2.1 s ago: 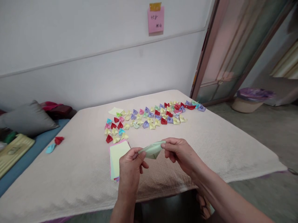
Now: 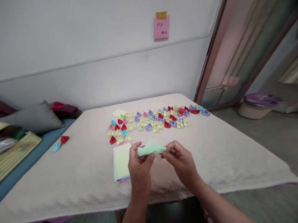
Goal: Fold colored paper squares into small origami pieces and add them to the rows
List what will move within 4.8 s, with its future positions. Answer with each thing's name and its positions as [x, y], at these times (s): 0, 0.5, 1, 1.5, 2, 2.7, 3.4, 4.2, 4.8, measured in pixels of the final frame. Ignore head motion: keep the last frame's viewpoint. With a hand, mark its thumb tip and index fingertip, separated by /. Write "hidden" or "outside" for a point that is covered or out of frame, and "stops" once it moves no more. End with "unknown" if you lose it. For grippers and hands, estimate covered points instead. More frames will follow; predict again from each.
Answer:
light green folded paper: [152, 148] [154, 148] [154, 148] [154, 150] [153, 151] [151, 149] [159, 156] [161, 166] [161, 170]
left hand: [153, 152]/[141, 142] [156, 157]/[156, 156] [154, 153]/[153, 155] [153, 154]/[144, 145] [142, 148]/[135, 140] [139, 146]/[132, 140] [155, 161]/[155, 167] [156, 156]/[156, 160] [148, 150]/[149, 159]
right hand: [163, 151]/[168, 155] [165, 151]/[171, 155] [165, 152]/[171, 154] [161, 155]/[165, 146] [161, 156]/[162, 149] [159, 157]/[158, 144] [160, 162]/[156, 144] [160, 158]/[160, 162] [159, 161]/[162, 166]

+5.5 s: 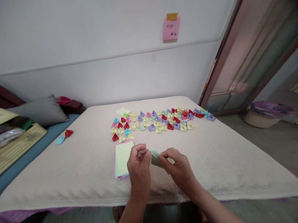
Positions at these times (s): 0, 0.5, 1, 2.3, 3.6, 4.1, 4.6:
light green folded paper: [157, 159] [155, 157] [157, 160] [158, 169] [160, 168] [161, 168] [162, 171]
left hand: [149, 150]/[146, 147] [151, 151]/[152, 151] [152, 152]/[153, 152] [146, 148]/[146, 141] [154, 153]/[151, 155] [154, 155]/[155, 154] [155, 159]/[154, 159]

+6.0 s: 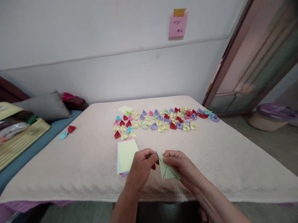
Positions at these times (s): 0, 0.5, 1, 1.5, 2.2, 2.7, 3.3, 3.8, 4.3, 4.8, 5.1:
light green folded paper: [166, 169] [166, 170] [157, 162] [168, 162] [163, 162] [162, 161] [162, 158] [162, 165] [162, 165] [162, 169] [160, 166]
left hand: [157, 156]/[158, 163] [158, 154]/[156, 163] [151, 150]/[146, 157] [152, 146]/[153, 150] [155, 152]/[156, 151] [157, 152]/[158, 152] [160, 154]/[161, 155] [157, 151]/[159, 153] [157, 150]/[159, 155] [160, 153]/[159, 155] [156, 149]/[156, 154]
right hand: [163, 160]/[166, 163] [162, 159]/[165, 164] [167, 160]/[163, 159] [169, 153]/[168, 152] [162, 158]/[160, 158] [162, 156]/[159, 154] [163, 157]/[159, 158] [162, 159]/[161, 160] [161, 159]/[161, 157] [162, 162]/[162, 156] [160, 161]/[163, 158]

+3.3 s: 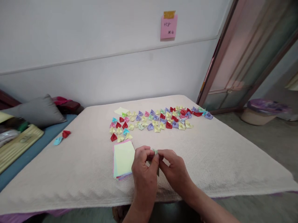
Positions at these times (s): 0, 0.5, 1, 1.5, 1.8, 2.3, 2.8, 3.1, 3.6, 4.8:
light green folded paper: [157, 159] [157, 165] [156, 166] [157, 170] [155, 167] [158, 167] [156, 165] [156, 165] [154, 166] [155, 159]
left hand: [155, 155]/[156, 155] [151, 152]/[154, 153] [152, 151]/[153, 155] [155, 154]/[153, 156] [150, 150]/[151, 155] [152, 152]/[153, 152] [151, 153]/[152, 155] [152, 152]/[148, 152] [149, 153]/[149, 155] [146, 152]/[147, 150]
right hand: [157, 158]/[154, 159] [157, 160]/[155, 161] [156, 159]/[156, 158] [157, 162]/[157, 156] [155, 162]/[157, 159] [159, 164]/[157, 154] [156, 161]/[155, 153] [156, 160]/[155, 152] [154, 161]/[154, 152] [156, 166]/[153, 153]

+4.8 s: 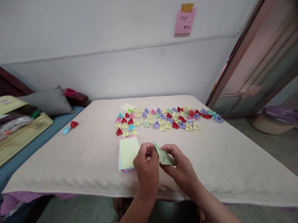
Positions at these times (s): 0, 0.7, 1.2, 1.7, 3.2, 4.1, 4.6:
light green folded paper: [163, 156] [170, 148] [170, 148] [171, 147] stops
left hand: [155, 148]/[156, 147] [160, 151]/[162, 148] [163, 152]/[163, 149] [163, 154]/[165, 150] [168, 154]/[166, 154] [164, 152]/[164, 150] [165, 156]/[167, 151]
right hand: [164, 164]/[162, 151] [172, 149]/[173, 157] [172, 149]/[175, 159] [173, 148]/[173, 154] [172, 155]/[168, 156] [169, 153]/[165, 154] [170, 153]/[169, 155]

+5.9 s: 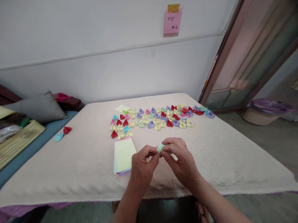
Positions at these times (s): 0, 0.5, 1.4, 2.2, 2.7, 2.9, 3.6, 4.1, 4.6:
light green folded paper: [162, 146] [159, 145] [158, 144] [156, 142] [158, 145] [158, 145] [159, 148] [158, 151] [157, 152]
left hand: [159, 153]/[160, 155] [150, 148]/[145, 142] [150, 147]/[146, 142] [149, 146]/[144, 141] [150, 147]/[147, 143] [149, 147]/[148, 145] [152, 149]/[153, 149] [150, 147]/[149, 148] [146, 144]/[148, 147]
right hand: [164, 151]/[163, 154] [163, 150]/[166, 135] [166, 148]/[168, 138] [171, 144]/[168, 145] [168, 145]/[173, 146] [170, 145]/[171, 147] [170, 145]/[170, 146] [170, 146]/[170, 143] [169, 147]/[166, 149]

